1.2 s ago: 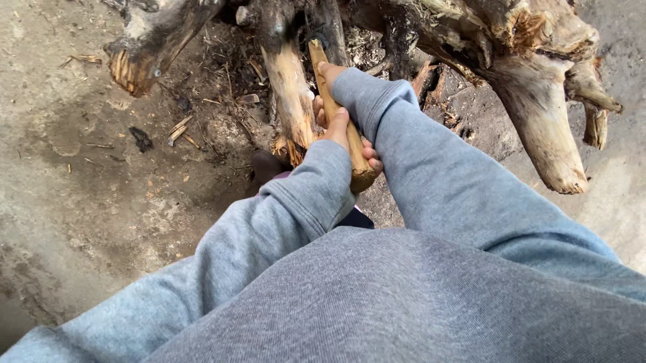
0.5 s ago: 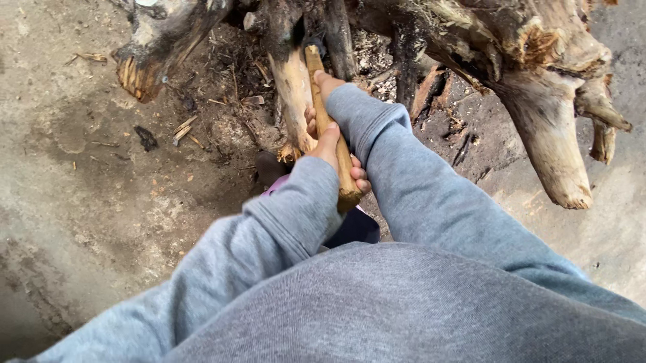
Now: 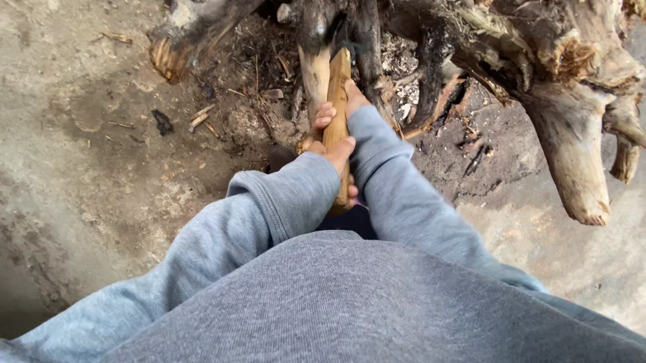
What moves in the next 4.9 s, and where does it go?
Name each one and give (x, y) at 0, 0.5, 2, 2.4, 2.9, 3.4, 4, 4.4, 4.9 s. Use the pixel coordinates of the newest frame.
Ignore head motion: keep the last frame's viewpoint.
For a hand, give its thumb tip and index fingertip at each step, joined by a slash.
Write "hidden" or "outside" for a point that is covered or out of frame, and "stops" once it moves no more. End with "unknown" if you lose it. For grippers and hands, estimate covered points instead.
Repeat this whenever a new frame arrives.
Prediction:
wooden-handled chisel-like tool: (337, 116) (344, 110) (348, 129) (346, 92) (374, 81) (383, 117) (419, 86) stops
left hand: (351, 140)/(339, 155) (353, 114)/(356, 135) (356, 146)/(357, 166) (357, 100)/(358, 124) (388, 89)/(386, 109) (399, 141)/(395, 156) (480, 158)/(470, 163) (474, 133)/(461, 136) (475, 142)/(471, 141)
right hand: (349, 82)/(330, 103) (345, 66)/(333, 91) (351, 85)/(336, 108) (355, 50)/(340, 75) (373, 40)/(355, 59) (378, 70)/(365, 90) (416, 82)/(406, 72) (415, 73)/(410, 72) (412, 85)/(413, 64)

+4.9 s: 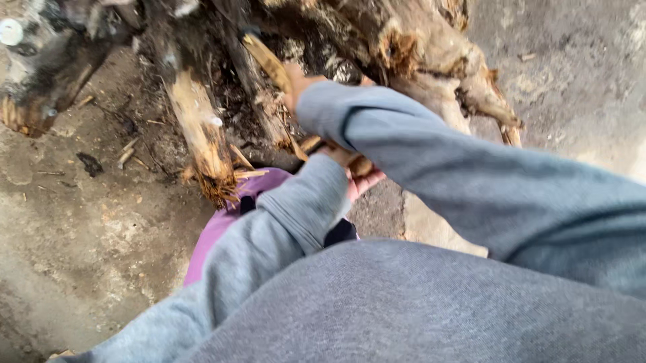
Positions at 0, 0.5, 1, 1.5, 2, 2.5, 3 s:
wooden-handled chisel-like tool: (291, 89) (280, 102) (274, 126) (281, 103) (299, 75) (233, 111) (277, 132)
left hand: (359, 139)/(364, 138) (337, 131)/(330, 142) (320, 164)/(319, 168) (315, 112)/(329, 136) (345, 74)/(350, 110) (271, 174)/(268, 183) (330, 170)/(324, 167)
right hand: (285, 92)/(288, 70) (251, 90)/(256, 87) (261, 94)/(256, 94) (257, 66)/(259, 85) (267, 45)/(274, 76) (223, 110)/(241, 89) (262, 95)/(259, 90)

